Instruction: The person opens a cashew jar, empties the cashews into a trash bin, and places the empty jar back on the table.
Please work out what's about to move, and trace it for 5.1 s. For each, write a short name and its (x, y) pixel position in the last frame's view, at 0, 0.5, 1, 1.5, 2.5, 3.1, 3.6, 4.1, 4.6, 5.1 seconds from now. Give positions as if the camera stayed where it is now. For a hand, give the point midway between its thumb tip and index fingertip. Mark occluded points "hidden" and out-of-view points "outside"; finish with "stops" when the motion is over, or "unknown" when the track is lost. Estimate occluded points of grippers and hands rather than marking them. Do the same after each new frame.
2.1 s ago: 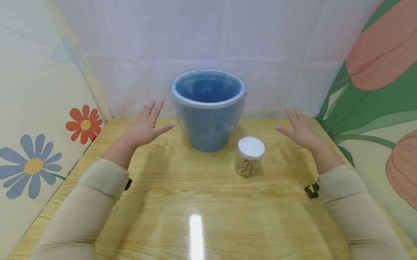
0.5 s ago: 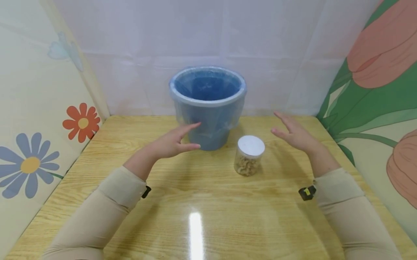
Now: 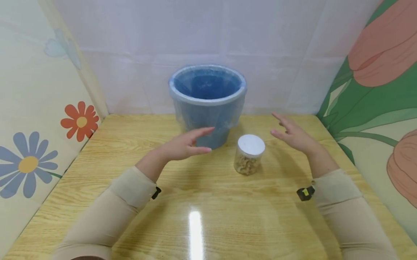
clear plastic cashew jar: (248, 161) (248, 161) (248, 161) (248, 161) (247, 161) (247, 161) (248, 153) (245, 145) (241, 143) (240, 142)
white round jar lid: (251, 144) (251, 144) (251, 144) (251, 144) (251, 144) (251, 143) (251, 135) (248, 127) (243, 123) (242, 122)
left hand: (206, 138) (219, 142) (226, 139) (232, 141) (239, 148) (239, 149) (237, 141) (234, 134) (230, 132) (229, 130)
right hand: (265, 121) (261, 127) (257, 132) (250, 141) (245, 153) (244, 153) (243, 145) (240, 139) (236, 136) (234, 136)

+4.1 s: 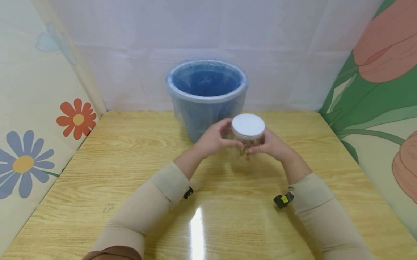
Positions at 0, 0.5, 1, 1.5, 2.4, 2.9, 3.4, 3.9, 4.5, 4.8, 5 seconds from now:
clear plastic cashew jar: (246, 144) (242, 142) (241, 141) (241, 139) (243, 136) (242, 140) (240, 143) stops
white round jar lid: (248, 125) (244, 121) (243, 120) (243, 117) (246, 113) (241, 117) (238, 121) (236, 124) stops
left hand: (234, 133) (230, 130) (229, 128) (229, 126) (227, 121) (227, 118) (229, 120) (230, 124) (229, 123) stops
right hand: (241, 137) (236, 135) (235, 135) (235, 133) (238, 129) (236, 134) (234, 136) (231, 139) stops

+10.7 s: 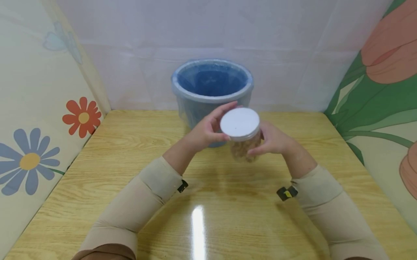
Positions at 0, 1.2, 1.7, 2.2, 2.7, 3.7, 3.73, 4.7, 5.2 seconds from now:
clear plastic cashew jar: (244, 144) (241, 141) (240, 139) (243, 140) (244, 143) (242, 144) (242, 144) (239, 134) (241, 143)
white round jar lid: (240, 123) (236, 119) (236, 118) (240, 118) (241, 122) (236, 122) (236, 122) (234, 114) (236, 121)
right hand: (236, 138) (232, 134) (231, 132) (235, 132) (236, 135) (234, 137) (233, 136) (229, 127) (233, 135)

